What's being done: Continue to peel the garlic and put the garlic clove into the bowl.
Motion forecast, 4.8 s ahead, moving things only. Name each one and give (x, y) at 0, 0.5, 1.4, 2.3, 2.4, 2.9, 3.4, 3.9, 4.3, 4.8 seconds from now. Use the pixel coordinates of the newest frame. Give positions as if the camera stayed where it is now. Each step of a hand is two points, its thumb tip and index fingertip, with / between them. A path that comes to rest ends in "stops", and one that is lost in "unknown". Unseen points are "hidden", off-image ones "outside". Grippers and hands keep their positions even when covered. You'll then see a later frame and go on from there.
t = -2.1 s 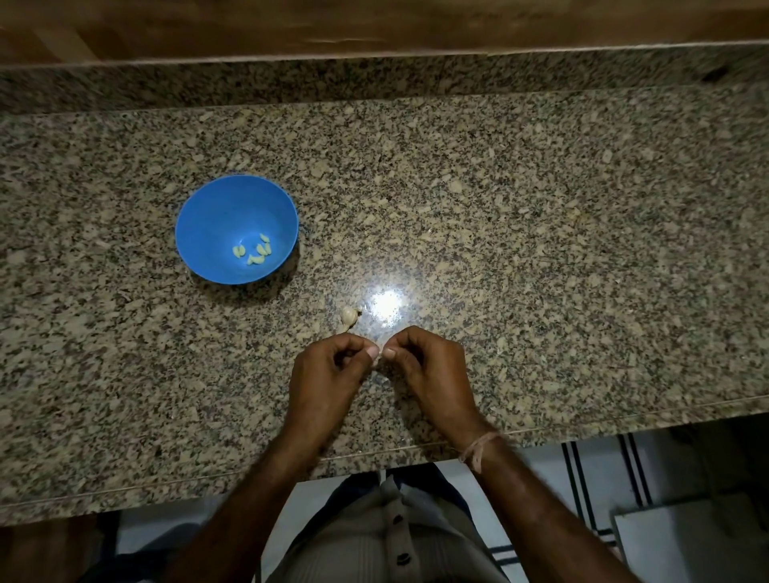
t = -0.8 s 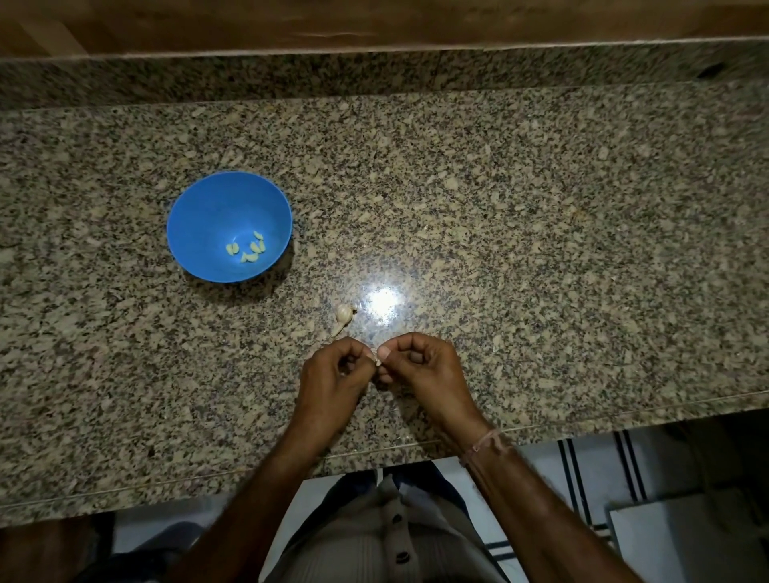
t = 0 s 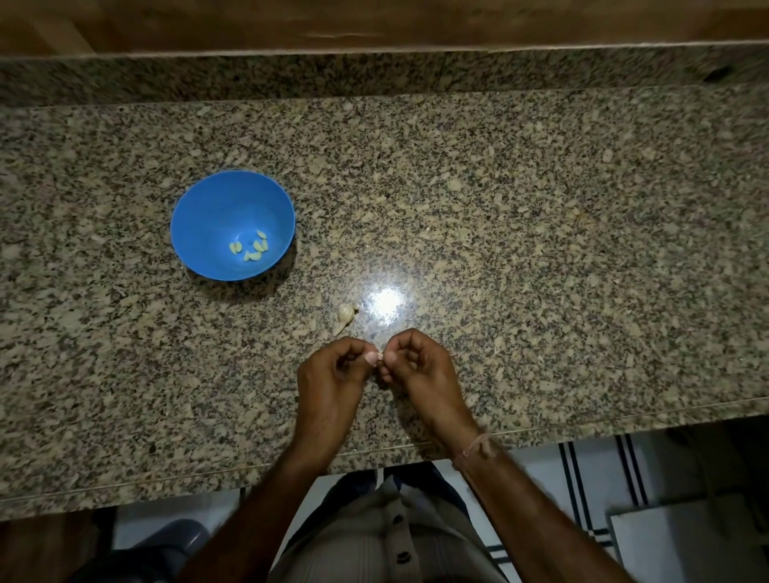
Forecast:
left hand: (371, 353)/(378, 352) (373, 354)/(379, 358) (369, 355)/(377, 345) (370, 356)/(355, 331) (369, 357)/(354, 332) (365, 360)/(352, 346) (368, 353)/(375, 353) (375, 354)/(382, 362) (361, 342)/(368, 343) (359, 352)/(369, 346)
right hand: (386, 353)/(386, 358) (392, 352)/(390, 366) (385, 351)/(384, 347) (387, 352)/(383, 347) (385, 353)/(382, 349) (384, 358)/(381, 354) (385, 354)/(383, 353) (403, 360)/(392, 363) (378, 349)/(382, 341) (370, 352)/(373, 349)

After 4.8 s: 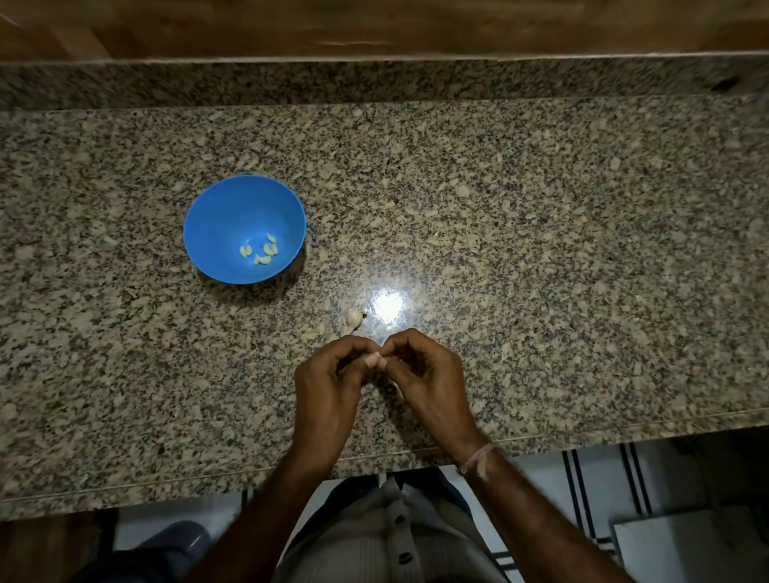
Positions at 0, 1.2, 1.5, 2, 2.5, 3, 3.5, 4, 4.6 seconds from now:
small garlic clove: (380, 357) (375, 379) (384, 374) (396, 368) (391, 360) (384, 361) (389, 350) (392, 356) (398, 347)
left hand: (368, 356)/(378, 351) (365, 371)/(376, 374) (377, 364)/(382, 364) (391, 361)/(401, 371) (386, 361)/(402, 376) (376, 351)/(388, 367) (378, 349)/(383, 351) (389, 353)/(392, 352) (392, 349)/(401, 350)
right hand: (379, 357)/(382, 354) (376, 378)/(377, 376) (393, 362)/(388, 373) (399, 362)/(397, 363) (397, 348)/(408, 376) (386, 359)/(386, 367) (400, 352)/(392, 346) (398, 353)/(397, 348) (408, 346)/(401, 342)

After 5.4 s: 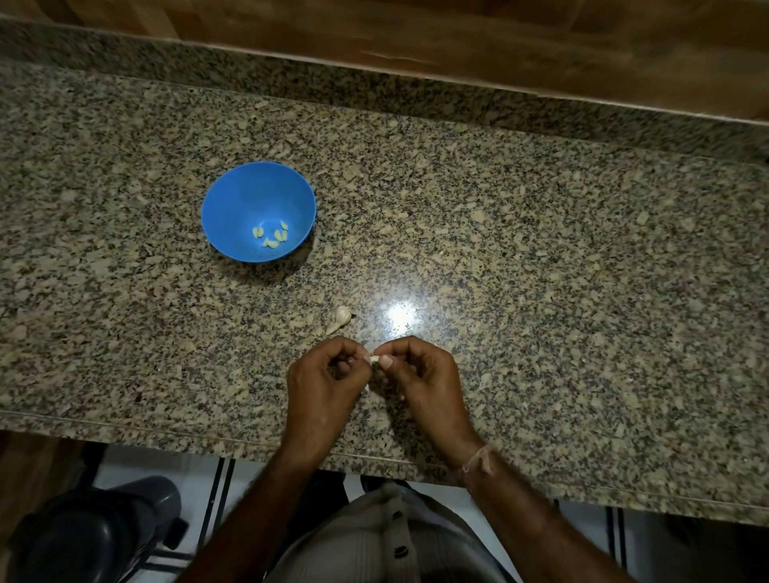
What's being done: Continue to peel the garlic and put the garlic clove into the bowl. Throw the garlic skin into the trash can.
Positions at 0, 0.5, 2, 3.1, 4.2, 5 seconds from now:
small garlic clove: (374, 358) (381, 350) (380, 362) (317, 350) hidden hidden
papery garlic skin: hidden hidden (362, 362) hidden hidden (233, 410)
left hand: (365, 361)/(368, 361) (363, 360)/(366, 365) (353, 366)/(358, 361) (322, 356)/(312, 359) (347, 373)/(355, 377) (198, 435)/(201, 447)
right hand: (386, 358)/(379, 354) (387, 347)/(377, 356) (385, 365)/(384, 357) (382, 375)/(379, 353) (380, 376)/(380, 348) (231, 415)/(226, 426)

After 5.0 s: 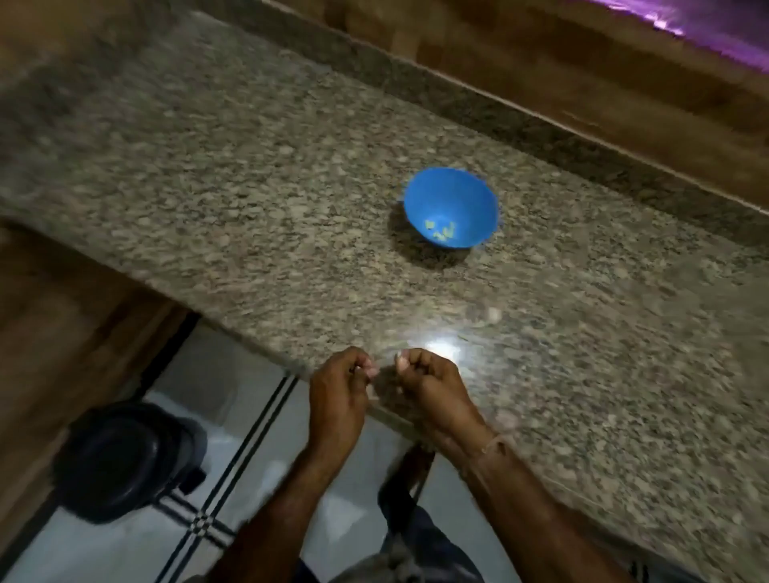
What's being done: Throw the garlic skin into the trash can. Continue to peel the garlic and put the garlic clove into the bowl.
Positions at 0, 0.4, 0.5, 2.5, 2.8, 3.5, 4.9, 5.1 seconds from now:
garlic bulb with stem: (493, 316) (493, 316) (493, 316) (493, 316) (493, 316) (493, 316) (499, 307) (526, 316)
papery garlic skin: (400, 358) (29, 476) outside hidden hidden hidden hidden hidden
left hand: (360, 369)/(370, 379) outside outside (24, 496)/(14, 495) outside (427, 341)/(425, 318) (503, 315)/(509, 304) (525, 323)/(525, 308)
right hand: (396, 361)/(391, 369) (38, 485)/(24, 501) outside unknown

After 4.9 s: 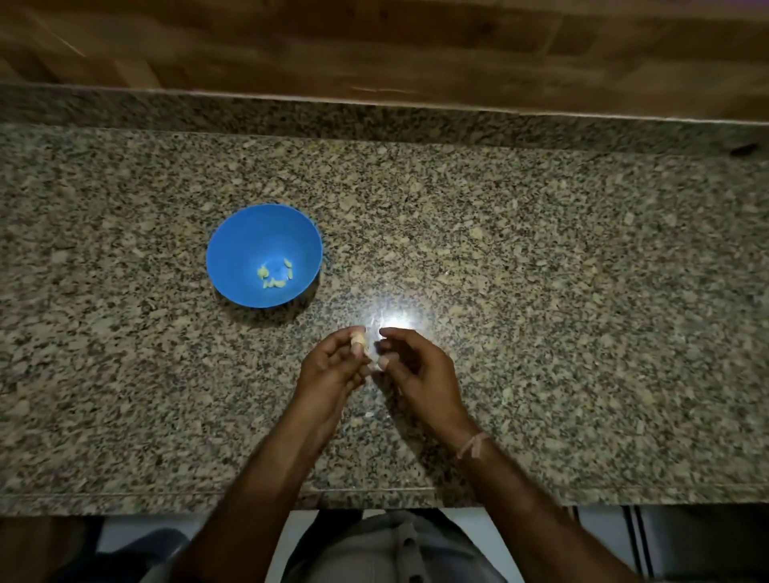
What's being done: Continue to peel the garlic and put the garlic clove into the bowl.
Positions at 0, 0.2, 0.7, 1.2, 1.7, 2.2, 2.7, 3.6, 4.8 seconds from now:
garlic bulb with stem: (358, 341) (377, 353) (389, 362) (392, 382) (388, 381) (358, 354) stops
small garlic clove: hidden hidden hidden hidden hidden (416, 385) (399, 402) hidden (390, 406)
left hand: (365, 349)/(367, 332) (377, 362)/(378, 337) (391, 371)/(386, 341) (403, 393)/(399, 366) (392, 388)/(390, 369) (369, 369)/(357, 341) (379, 410)/(385, 385) (382, 419)/(378, 398) (381, 393)/(384, 412)
right hand: (384, 358)/(384, 331) (391, 358)/(387, 338) (402, 367)/(398, 351) (405, 380)/(402, 378) (401, 376)/(397, 377) (417, 386)/(420, 391) (409, 403)/(402, 408) (401, 387)/(406, 395) (404, 398)/(396, 398)

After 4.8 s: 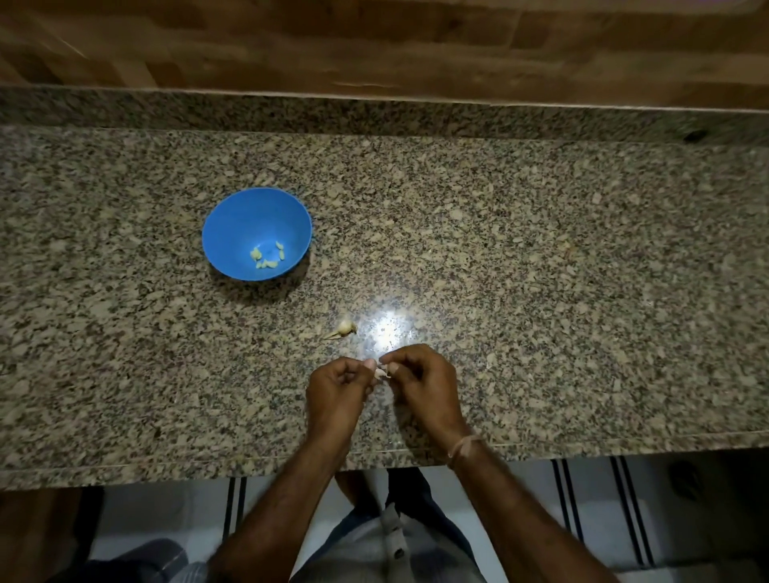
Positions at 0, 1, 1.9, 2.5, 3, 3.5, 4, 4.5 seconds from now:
small garlic clove: (381, 371) (363, 364) (377, 374) (376, 366) (379, 361) stops
left hand: (372, 360)/(374, 377) (346, 372)/(347, 372) (372, 365)/(382, 377) (366, 358)/(369, 379) (370, 353)/(377, 377) (375, 355)/(378, 372) (375, 357)/(382, 369) (378, 361)/(388, 375)
right hand: (393, 363)/(386, 363) (364, 361)/(364, 359) (380, 374)/(382, 374) (381, 362)/(385, 382) (381, 360)/(385, 385) (382, 358)/(384, 365) (385, 362)/(387, 370) (387, 369)/(387, 372)

